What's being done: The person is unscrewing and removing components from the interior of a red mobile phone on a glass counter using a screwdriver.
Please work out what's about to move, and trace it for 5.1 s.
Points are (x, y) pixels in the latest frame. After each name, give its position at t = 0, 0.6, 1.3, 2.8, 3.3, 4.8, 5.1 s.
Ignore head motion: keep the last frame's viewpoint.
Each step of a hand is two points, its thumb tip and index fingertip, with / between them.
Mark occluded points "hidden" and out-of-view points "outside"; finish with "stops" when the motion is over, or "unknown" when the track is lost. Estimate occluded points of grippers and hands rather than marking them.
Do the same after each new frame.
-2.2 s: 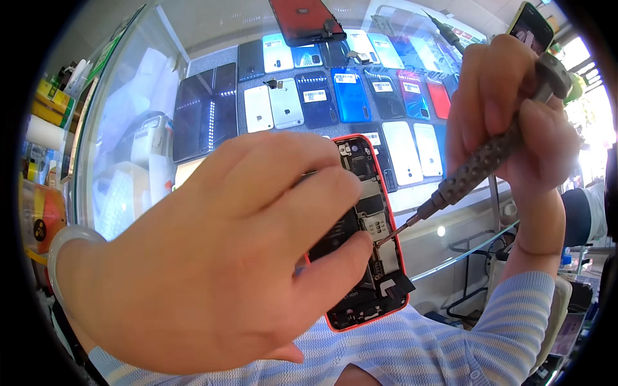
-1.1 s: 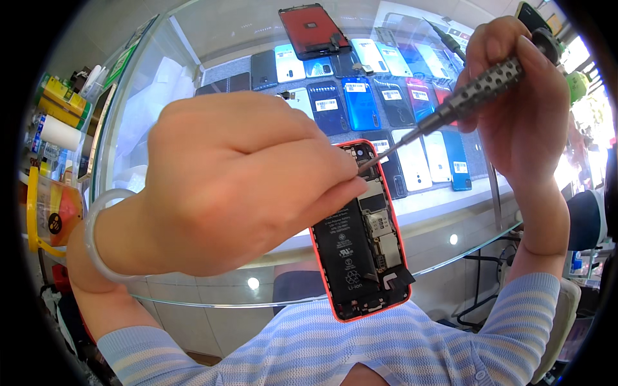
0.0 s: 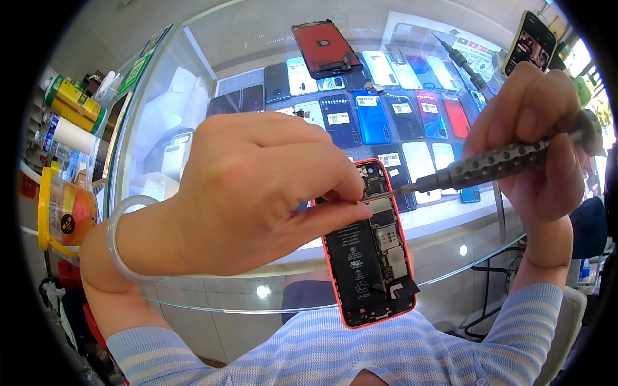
gray precision screwdriver with dimpled grip: (483, 168) (477, 208) (473, 221) (487, 215) (477, 221) (461, 226) (463, 240)
left hand: (348, 207)/(340, 194) (345, 206)/(341, 199) (344, 206)/(333, 200) (338, 244)/(379, 240) (333, 241)/(366, 237) (339, 241)/(357, 240) (339, 239)/(375, 240)
right hand: (565, 155)/(526, 130) (556, 259)/(526, 190) (506, 285)/(509, 196) (461, 235)/(555, 49) (444, 245)/(553, 53) (432, 255)/(559, 48) (440, 269)/(579, 67)

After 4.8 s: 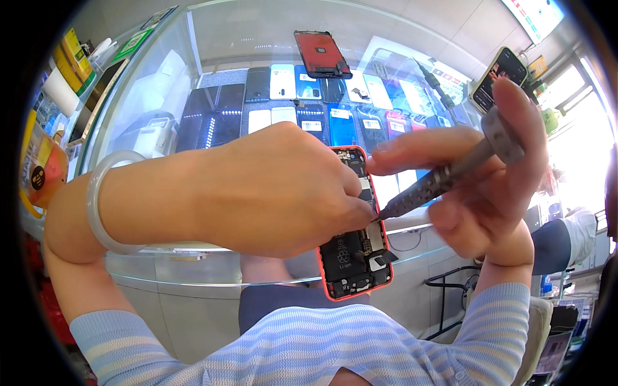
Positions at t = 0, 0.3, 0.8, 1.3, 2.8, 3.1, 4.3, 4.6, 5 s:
gray precision screwdriver with dimpled grip: (439, 180) (443, 190) (439, 181) (447, 207) (435, 67) (443, 67) (455, 109) (469, 122) (480, 176)
left hand: (320, 219)/(337, 217) (318, 219)/(353, 219) (312, 219)/(365, 216) (327, 222)/(335, 211) (314, 238)/(352, 230) (337, 175)/(360, 156) (348, 174)/(353, 159) (352, 185)/(353, 164) (338, 213)/(351, 196)
right hand: (417, 210)/(513, 64) (424, 220)/(526, 74) (420, 219)/(501, 64) (411, 238)/(512, 81) (432, 63)/(457, 31) (447, 65)/(471, 25) (487, 104)/(511, 40) (496, 134)/(540, 56) (493, 205)/(484, 116)

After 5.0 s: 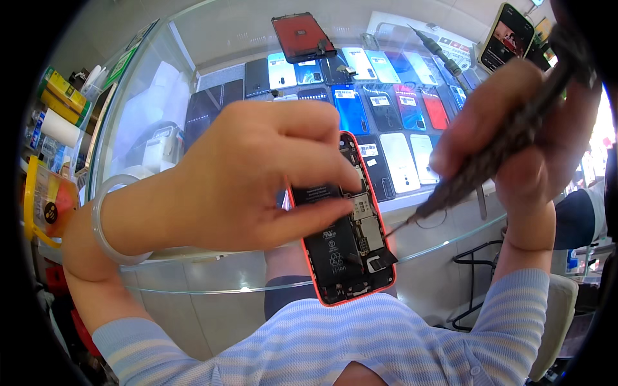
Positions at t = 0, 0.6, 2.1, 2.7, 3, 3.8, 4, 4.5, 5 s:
gray precision screwdriver with dimpled grip: (488, 159) (446, 188) (449, 248) (447, 236) (452, 241) (460, 222) (452, 222) (560, 218) (473, 257)
left hand: (329, 209)/(340, 190) (324, 222)/(339, 223) (331, 232)/(349, 224) (331, 231)/(343, 224) (329, 230)/(352, 224) (330, 230)/(330, 224) (328, 229)/(329, 226) (325, 230)/(348, 222) (327, 232)/(348, 222)
right hand: (508, 194)/(483, 76) (453, 256)/(512, 9) (415, 316)/(451, 199) (429, 307)/(503, 153) (436, 308)/(526, 134) (427, 296)/(430, 190) (428, 310)/(479, 138) (459, 235)/(476, 210) (416, 257)/(399, 251)

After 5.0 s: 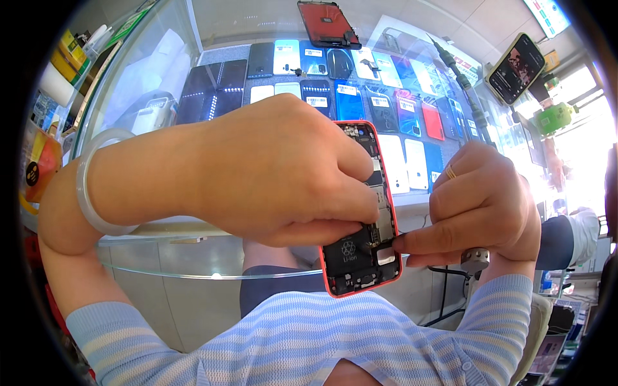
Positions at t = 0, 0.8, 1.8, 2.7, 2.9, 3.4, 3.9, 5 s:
gray precision screwdriver with dimpled grip: (474, 259) (451, 264) (436, 264) (449, 263) (443, 258) (439, 262) (440, 256) (449, 275)
left hand: (334, 222)/(358, 213) (335, 225)/(357, 213) (315, 226)/(349, 217) (318, 259)/(355, 221) (318, 263)/(351, 223) (319, 258)/(350, 221) (318, 276)/(359, 216) (328, 294)/(343, 218)
right hand: (418, 255)/(405, 247) (402, 235)/(396, 225) (397, 237)/(387, 219) (405, 247)/(398, 225) (399, 245)/(396, 223) (397, 245)/(394, 216) (403, 239)/(400, 215) (408, 254)/(394, 234)

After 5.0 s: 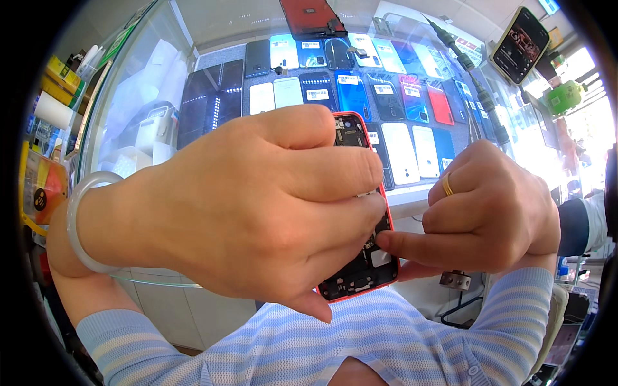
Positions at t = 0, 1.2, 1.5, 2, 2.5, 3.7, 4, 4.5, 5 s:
gray precision screwdriver with dimpled grip: (455, 280) (444, 271) (457, 257) (444, 269) (464, 190) (448, 7) (448, 7) (441, 8) (417, 34)
left hand: (323, 301)/(336, 222) (325, 296)/(342, 243) (323, 292)/(345, 236) (322, 301)/(356, 200) (336, 300)/(358, 205) (338, 297)/(363, 206) (344, 294)/(365, 207) (342, 296)/(363, 209) (345, 300)/(365, 209)
right hand: (411, 255)/(394, 236) (405, 255)/(395, 231) (406, 251)/(397, 220) (395, 247)/(398, 215) (415, 167)/(407, 129) (435, 38)/(419, 25) (435, 40)/(418, 30) (434, 41)/(417, 30) (414, 42)/(408, 28)

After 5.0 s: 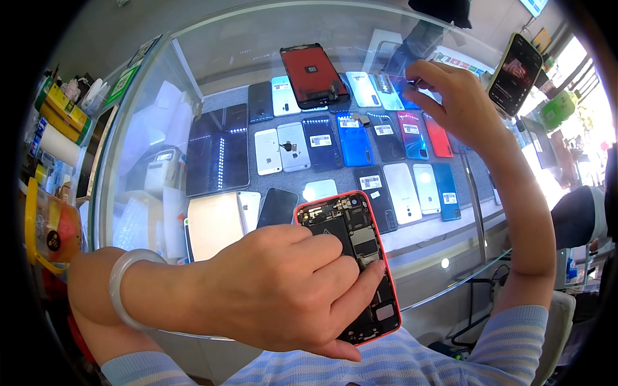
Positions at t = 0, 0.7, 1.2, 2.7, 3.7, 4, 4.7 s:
gray precision screwdriver with dimpled grip: (415, 85) (470, 99) stops
small phone camera module: (363, 120) (363, 120) (363, 120) (375, 127) (364, 199) (359, 203) hidden
left hand: (355, 343)/(371, 270) (351, 345)/(365, 270) (351, 341)/(360, 271) (346, 339)/(356, 271) (342, 335)/(353, 269) (345, 332)/(356, 268) (339, 307)/(350, 269)
right hand: (413, 92)/(407, 78) (471, 51)/(463, 44) (399, 112)/(395, 100) (385, 129)/(388, 118) (386, 199)/(394, 194) (386, 213)/(392, 205) (386, 207)/(373, 195)

